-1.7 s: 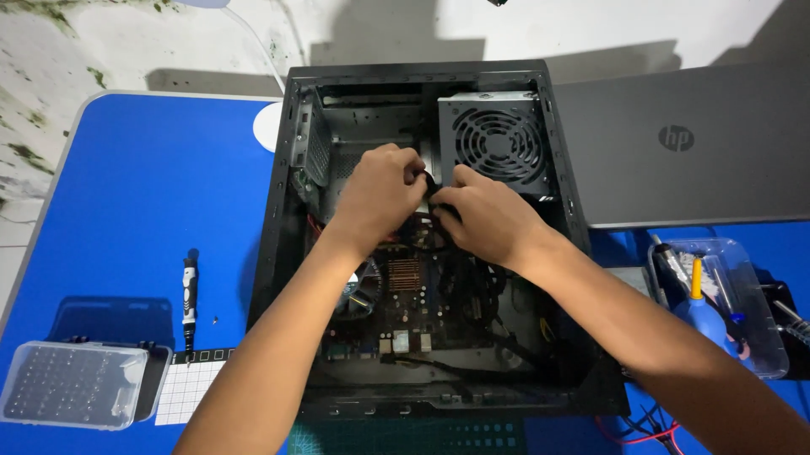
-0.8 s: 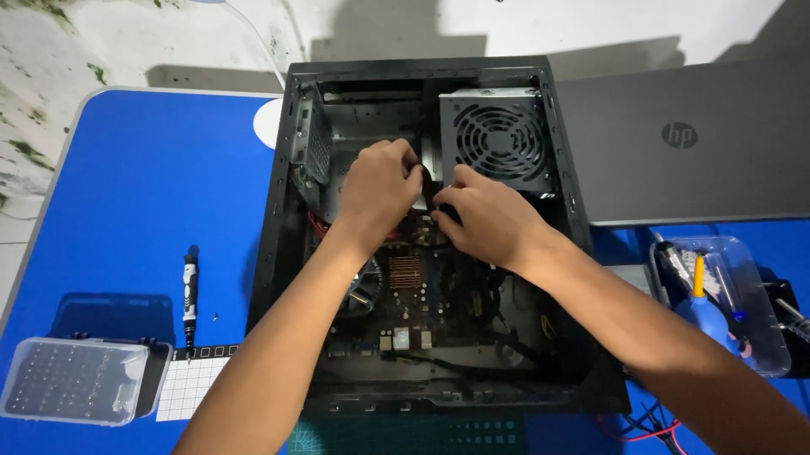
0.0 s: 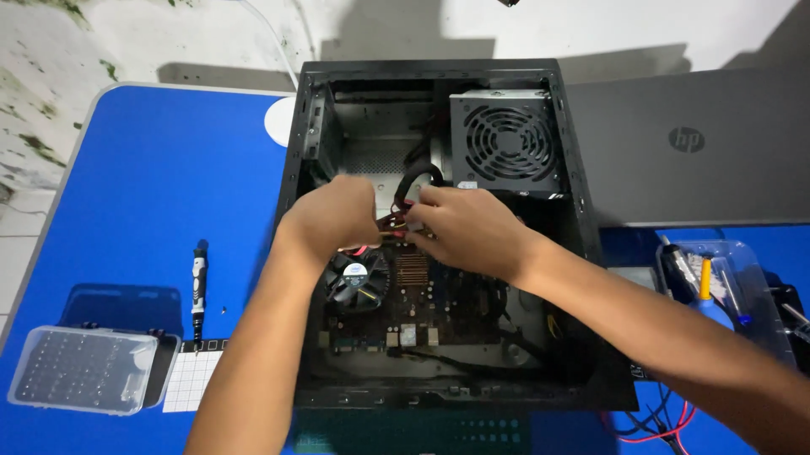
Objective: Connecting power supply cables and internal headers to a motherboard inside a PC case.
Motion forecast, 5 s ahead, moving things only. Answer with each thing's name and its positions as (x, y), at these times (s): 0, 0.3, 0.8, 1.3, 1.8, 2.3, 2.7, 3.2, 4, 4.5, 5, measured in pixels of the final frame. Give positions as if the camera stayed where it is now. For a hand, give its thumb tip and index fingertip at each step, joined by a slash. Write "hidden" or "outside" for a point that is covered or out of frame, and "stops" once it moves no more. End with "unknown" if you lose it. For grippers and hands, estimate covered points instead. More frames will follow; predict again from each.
black sleeved power supply cable bundle: (428, 174) (425, 170) (425, 167) (424, 168) (419, 172) (437, 191) (451, 198) (464, 223) stops
red SATA cable with coloured wires: (390, 234) (354, 249) (360, 244) (361, 245) (367, 238) (378, 231) stops
left hand: (379, 235)/(366, 229) (338, 218)/(332, 221) (377, 221)/(375, 218) (371, 222)/(365, 217) (376, 218)/(366, 215) (427, 247)/(420, 241) (442, 243)/(443, 243) (436, 247)/(433, 248) (442, 252)/(434, 252) (447, 247)/(440, 250) (437, 252)/(431, 248)
right hand: (415, 239)/(419, 226) (389, 247)/(388, 219) (402, 217)/(403, 215) (405, 221)/(403, 213) (423, 207)/(418, 204) (443, 223)/(453, 227) (456, 217)/(475, 227) (506, 239)/(514, 246) (517, 239)/(508, 241) (510, 238)/(506, 238) (509, 243)/(500, 234)

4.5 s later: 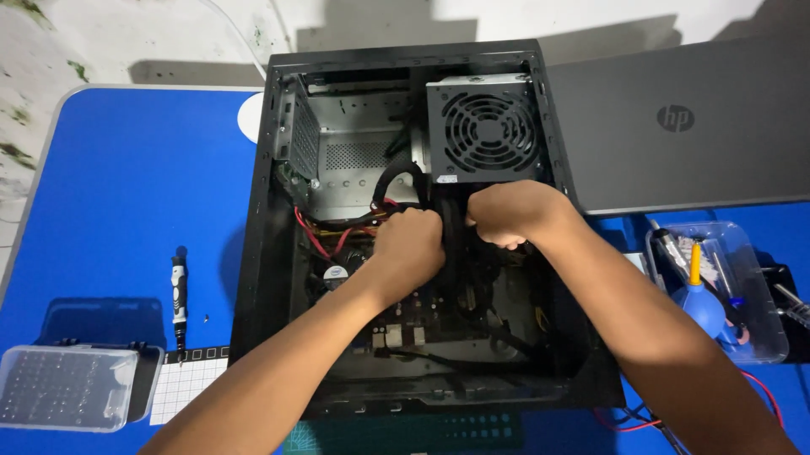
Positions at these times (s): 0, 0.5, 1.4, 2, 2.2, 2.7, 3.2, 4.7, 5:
right hand: (495, 231)/(492, 230) (493, 237)/(485, 227) (501, 229)/(503, 246) (500, 237)/(495, 242) (497, 239)/(497, 248) (490, 242)/(490, 221) (480, 240)/(482, 224) (476, 242)/(504, 259) (479, 240)/(497, 251)

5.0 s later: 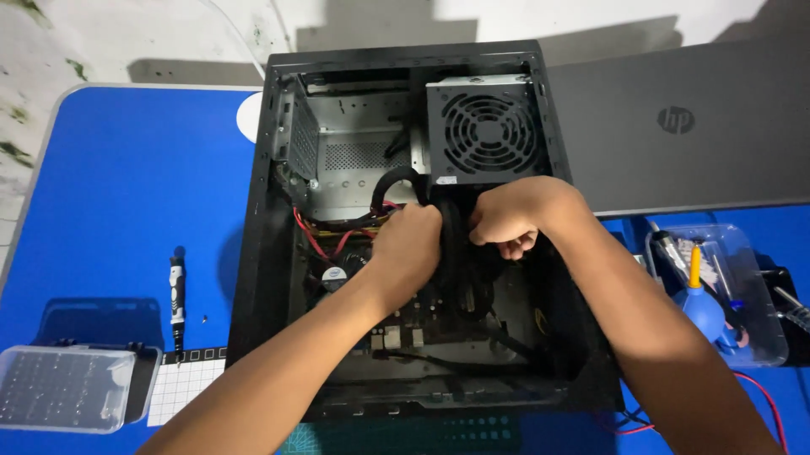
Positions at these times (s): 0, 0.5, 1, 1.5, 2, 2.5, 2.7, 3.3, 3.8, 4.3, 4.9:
left hand: (424, 240)/(424, 246) (417, 243)/(418, 244) (418, 238)/(418, 242) (438, 245)/(433, 241) (444, 249)/(424, 255) (443, 257)/(416, 249) (439, 276)/(413, 265) (441, 276)/(413, 267) (451, 276)/(416, 278) (454, 270)/(420, 277) (453, 277)/(423, 288)
right hand: (477, 242)/(495, 253) (480, 235)/(489, 242) (488, 230)/(486, 241) (507, 245)/(517, 255) (509, 287)/(515, 275) (507, 314)/(519, 321) (516, 279)/(519, 287) (510, 237)/(507, 209) (497, 265)/(483, 229) (494, 266)/(481, 239) (479, 251)/(482, 248)

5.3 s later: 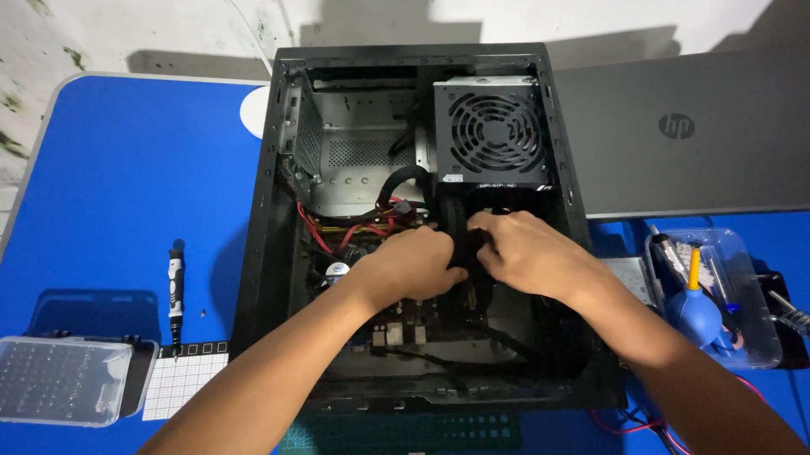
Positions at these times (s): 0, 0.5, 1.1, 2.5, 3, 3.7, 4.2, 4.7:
left hand: (458, 274)/(428, 283) (464, 286)/(436, 290) (463, 286)/(440, 288) (492, 283)/(483, 285) (483, 267)/(470, 277) (468, 249)/(462, 261) (473, 249)/(462, 258) (456, 240)/(444, 249)
right hand: (481, 248)/(479, 249) (480, 257)/(492, 220) (485, 232)/(477, 229) (481, 220)/(486, 231) (480, 230)/(491, 232) (484, 231)/(495, 235) (483, 241)/(494, 238) (480, 262)/(490, 248)

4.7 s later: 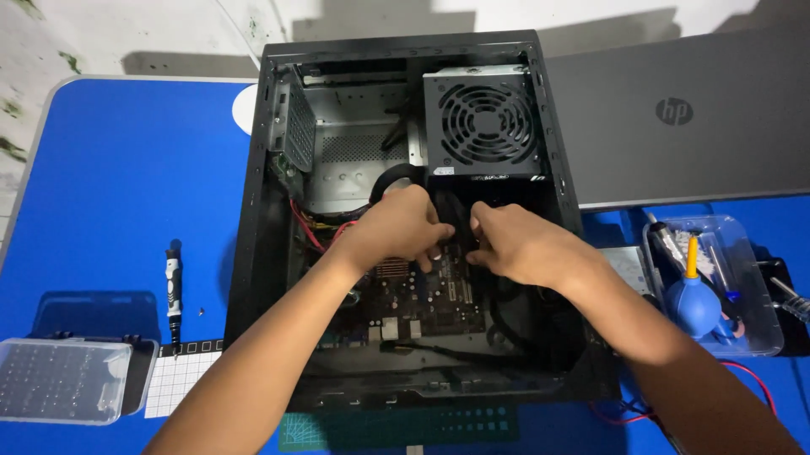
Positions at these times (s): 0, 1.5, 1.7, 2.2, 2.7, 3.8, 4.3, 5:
black sleeved power supply cable bundle: (456, 216) (462, 216) (466, 218) (470, 217) (473, 220) (469, 220) (474, 213) (473, 214)
left hand: (446, 234)/(435, 243) (451, 234)/(437, 234) (451, 237)/(439, 228) (449, 240)/(460, 208) (457, 233)/(455, 229) (452, 241)/(466, 203) (462, 224)/(457, 215) (461, 240)/(452, 230)
right hand: (470, 255)/(481, 241) (469, 253)/(491, 245) (472, 248)/(495, 250) (479, 245)/(494, 226) (474, 255)/(491, 226) (466, 245)/(479, 238) (484, 232)/(490, 215) (482, 236)/(500, 247)

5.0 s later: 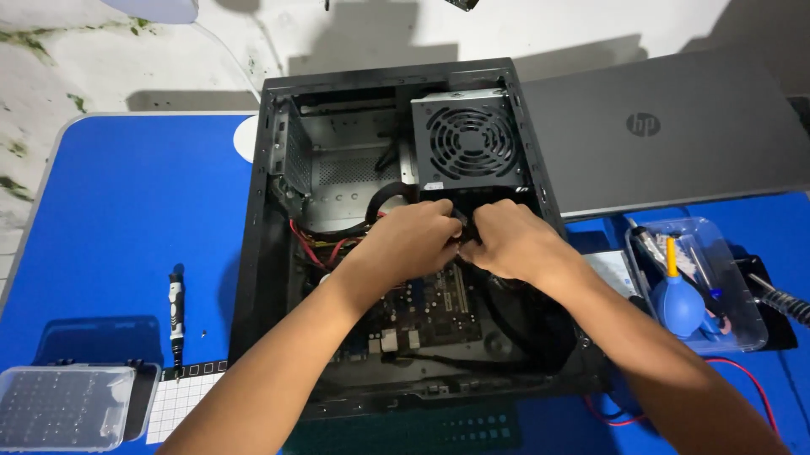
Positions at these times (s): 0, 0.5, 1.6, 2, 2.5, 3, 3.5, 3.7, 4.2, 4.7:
black sleeved power supply cable bundle: (464, 225) (465, 222) (441, 223) (441, 220) (441, 223) (440, 218) (440, 221) (441, 222) (435, 208) (452, 231)
left hand: (454, 250)/(446, 242) (458, 269)/(458, 236) (422, 211)/(412, 194) (382, 207)/(383, 189) (398, 204)/(397, 175) (379, 250)/(371, 157) (360, 241)/(369, 208) (362, 231)/(369, 208) (420, 219)/(419, 185) (436, 242)/(469, 188)
right hand: (474, 245)/(492, 255) (473, 239)/(487, 254) (448, 257)/(466, 216) (455, 252)/(471, 222) (456, 248)/(468, 219) (447, 256)/(465, 220) (449, 250)/(470, 227) (450, 253)/(471, 230) (436, 236)/(449, 215) (427, 240)/(437, 227)

